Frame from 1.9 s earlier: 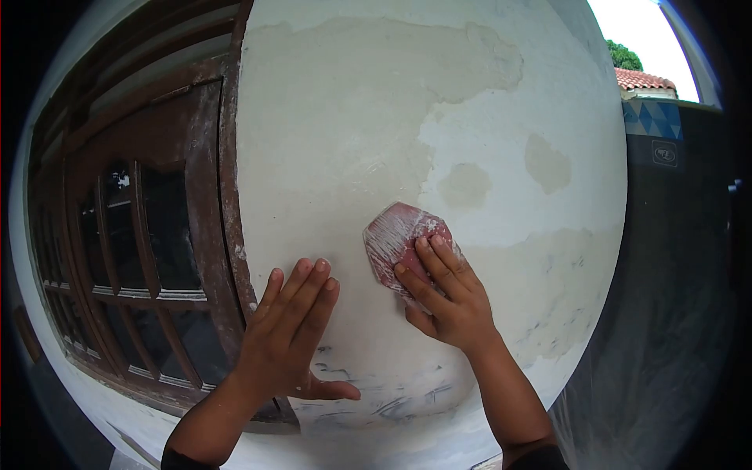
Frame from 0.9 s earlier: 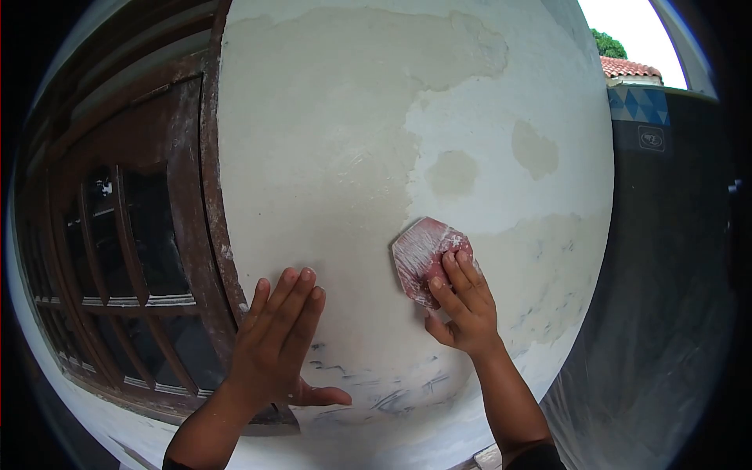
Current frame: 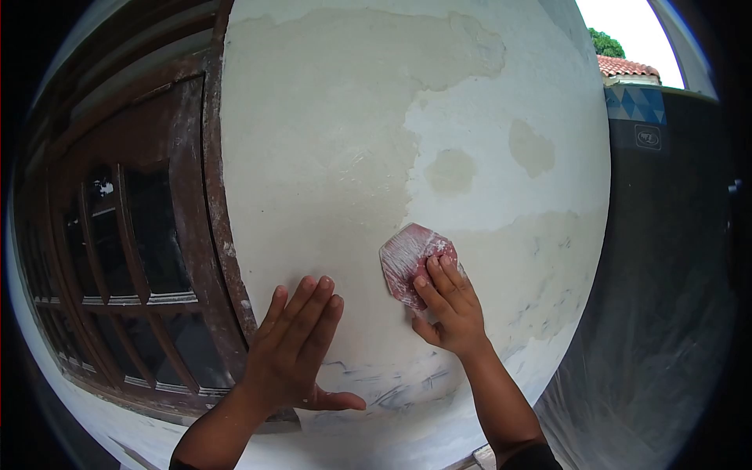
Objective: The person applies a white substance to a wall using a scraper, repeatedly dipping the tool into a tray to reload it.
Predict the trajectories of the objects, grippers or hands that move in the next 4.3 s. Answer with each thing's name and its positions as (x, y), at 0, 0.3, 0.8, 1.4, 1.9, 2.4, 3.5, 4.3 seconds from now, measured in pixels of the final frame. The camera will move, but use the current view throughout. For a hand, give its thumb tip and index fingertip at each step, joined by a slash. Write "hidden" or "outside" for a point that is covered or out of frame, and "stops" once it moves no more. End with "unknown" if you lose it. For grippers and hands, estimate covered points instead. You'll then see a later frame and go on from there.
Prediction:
red plastic scraper: (419, 267) (407, 256) (412, 266) (431, 253) (424, 260) (436, 270) (475, 439) (552, 457)
left hand: (369, 409)/(334, 299) (372, 413)/(337, 301) (371, 416)/(332, 304) (369, 418)/(331, 306) (372, 406)/(334, 299) (366, 409)/(328, 306) outside/(413, 449) outside
right hand: (419, 308)/(415, 279) (411, 305)/(409, 275) (412, 310)/(413, 278) (425, 299)/(438, 263) (421, 304)/(430, 269) (431, 313)/(443, 280) (492, 445)/(481, 440) (563, 455)/(558, 456)

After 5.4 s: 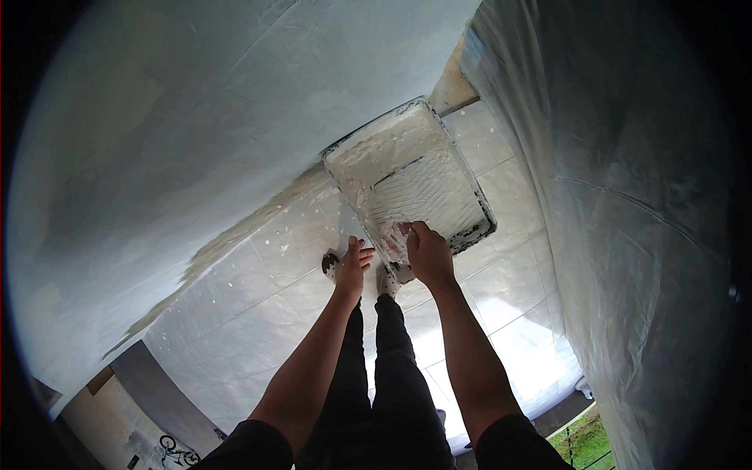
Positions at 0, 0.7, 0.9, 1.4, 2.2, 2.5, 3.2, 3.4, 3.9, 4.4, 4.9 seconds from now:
red plastic scraper: (401, 242) (395, 239) (393, 235) (396, 239) (392, 231) (396, 231) outside hidden hidden hidden hidden
left hand: (349, 236)/(362, 243) (350, 239)/(368, 245) (346, 240)/(366, 244) (345, 238)/(367, 243) (344, 237)/(368, 243) (340, 239)/(363, 246) (131, 403)/(198, 329) unknown
right hand: (412, 234)/(414, 226) (405, 227)/(405, 223) (411, 220)/(408, 221) (414, 227)/(412, 222) (405, 215)/(404, 215) (410, 220)/(406, 221) outside unknown

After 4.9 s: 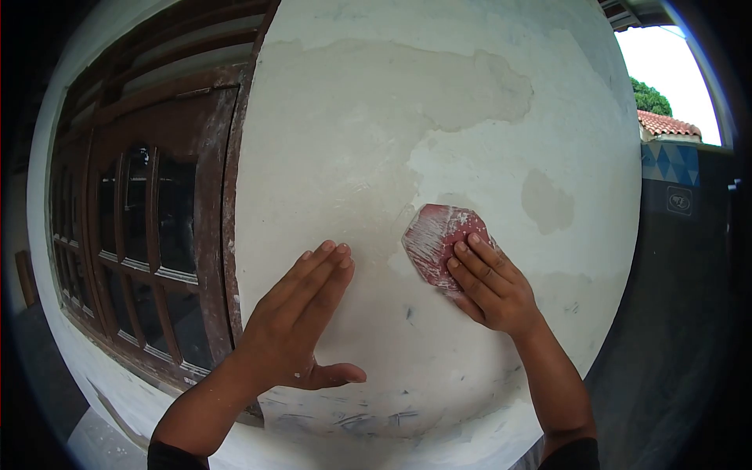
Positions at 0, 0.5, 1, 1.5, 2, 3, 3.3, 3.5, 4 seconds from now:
red plastic scraper: (447, 248) (450, 242) (430, 238) (454, 261) (440, 249) (446, 268) (433, 262) (446, 262) (433, 240)
right hand: (452, 292)/(452, 260) (456, 290)/(458, 256) (439, 285)/(438, 253) (457, 304)/(460, 274) (441, 296)/(443, 264) (445, 311)/(449, 282) (436, 306)/(435, 276) (446, 306)/(450, 276) (432, 290)/(436, 254)

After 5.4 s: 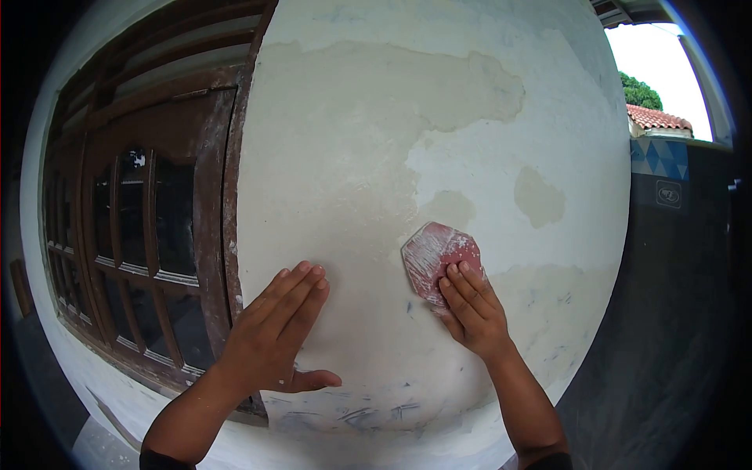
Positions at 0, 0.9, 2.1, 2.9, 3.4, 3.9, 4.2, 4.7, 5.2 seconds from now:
red plastic scraper: (442, 264) (440, 265) (506, 380) outside outside outside stops
left hand: (347, 383)/(324, 286) (348, 386)/(326, 287) outside/(379, 415) outside outside outside stops
right hand: (436, 309)/(440, 281) (435, 307)/(438, 279) (510, 411)/(510, 389) outside outside outside outside outside outside

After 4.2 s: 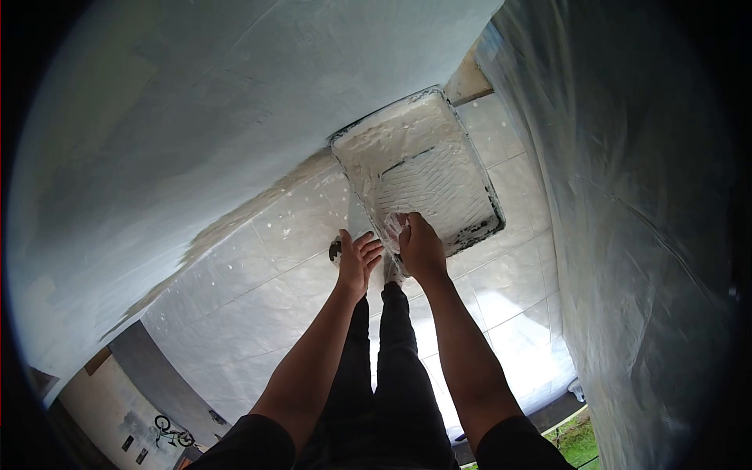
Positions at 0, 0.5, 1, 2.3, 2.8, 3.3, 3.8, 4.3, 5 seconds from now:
red plastic scraper: (398, 231) (399, 231) (409, 232) (400, 220) (411, 269) (390, 227) (408, 240) (397, 228) (393, 230)
left hand: (339, 229)/(373, 234) (337, 230)/(375, 236) (337, 229)/(375, 236) (337, 231)/(375, 236) (326, 223)/(367, 228) (319, 218)/(348, 226) (326, 227)/(361, 236) (333, 225)/(375, 234) (335, 227)/(375, 235)
right hand: (406, 228)/(407, 220) (405, 228)/(407, 220) (426, 223)/(427, 219) (410, 199)/(414, 208) (425, 268)/(421, 268) (403, 229)/(400, 230) (424, 236)/(426, 230) (410, 215)/(415, 209) (395, 210)/(399, 215)

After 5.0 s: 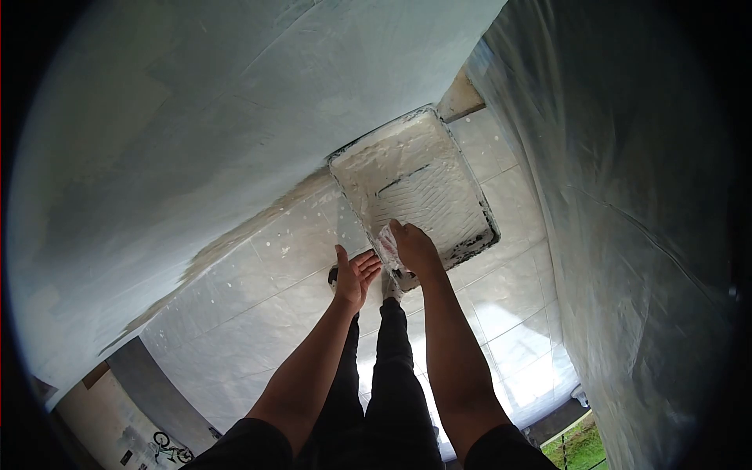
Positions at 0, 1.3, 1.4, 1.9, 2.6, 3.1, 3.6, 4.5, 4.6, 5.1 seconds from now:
red plastic scraper: (391, 247) (447, 317) (460, 371) hidden hidden hidden hidden hidden hidden hidden
left hand: (334, 245)/(374, 252) (243, 338)/(302, 289) (200, 388)/(262, 311) unknown
right hand: (393, 228)/(396, 232) (507, 311)/(463, 295) (550, 357)/(499, 345) unknown

